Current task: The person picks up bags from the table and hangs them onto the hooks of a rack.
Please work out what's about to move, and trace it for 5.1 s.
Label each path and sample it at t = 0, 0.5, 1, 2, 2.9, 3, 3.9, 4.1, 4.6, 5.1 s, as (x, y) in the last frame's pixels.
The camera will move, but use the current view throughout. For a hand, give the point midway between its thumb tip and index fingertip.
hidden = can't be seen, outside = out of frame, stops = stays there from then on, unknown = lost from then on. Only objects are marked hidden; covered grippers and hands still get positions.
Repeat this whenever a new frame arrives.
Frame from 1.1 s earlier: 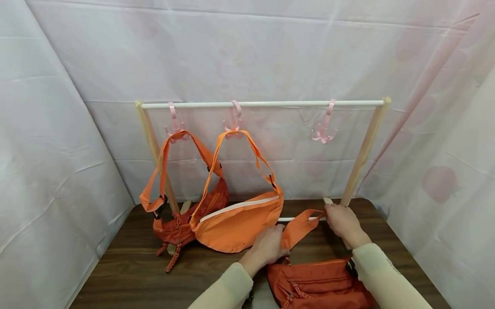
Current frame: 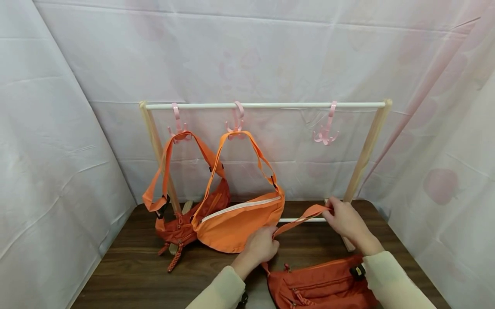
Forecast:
rust-orange waist bag with orange strap: (319, 282) (317, 281) (315, 278) (309, 278) (307, 269) (306, 266) (318, 237) (321, 234) (321, 219) (321, 210)
left hand: (277, 240) (273, 240) (273, 232) (287, 211) (293, 196) (294, 193) (300, 171) (300, 165) (300, 146) (300, 134)
right hand: (327, 212) (323, 212) (319, 208) (315, 205) (326, 203) (326, 199) (343, 174) (346, 168) (351, 153) (350, 141)

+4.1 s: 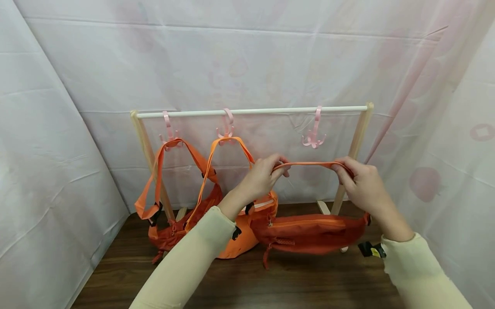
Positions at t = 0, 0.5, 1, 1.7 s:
rust-orange waist bag with orange strap: (309, 233) (308, 218) (308, 210) (312, 204)
left hand: (289, 168) (288, 149) (288, 137) (291, 129)
right hand: (332, 169) (336, 154) (335, 143) (336, 136)

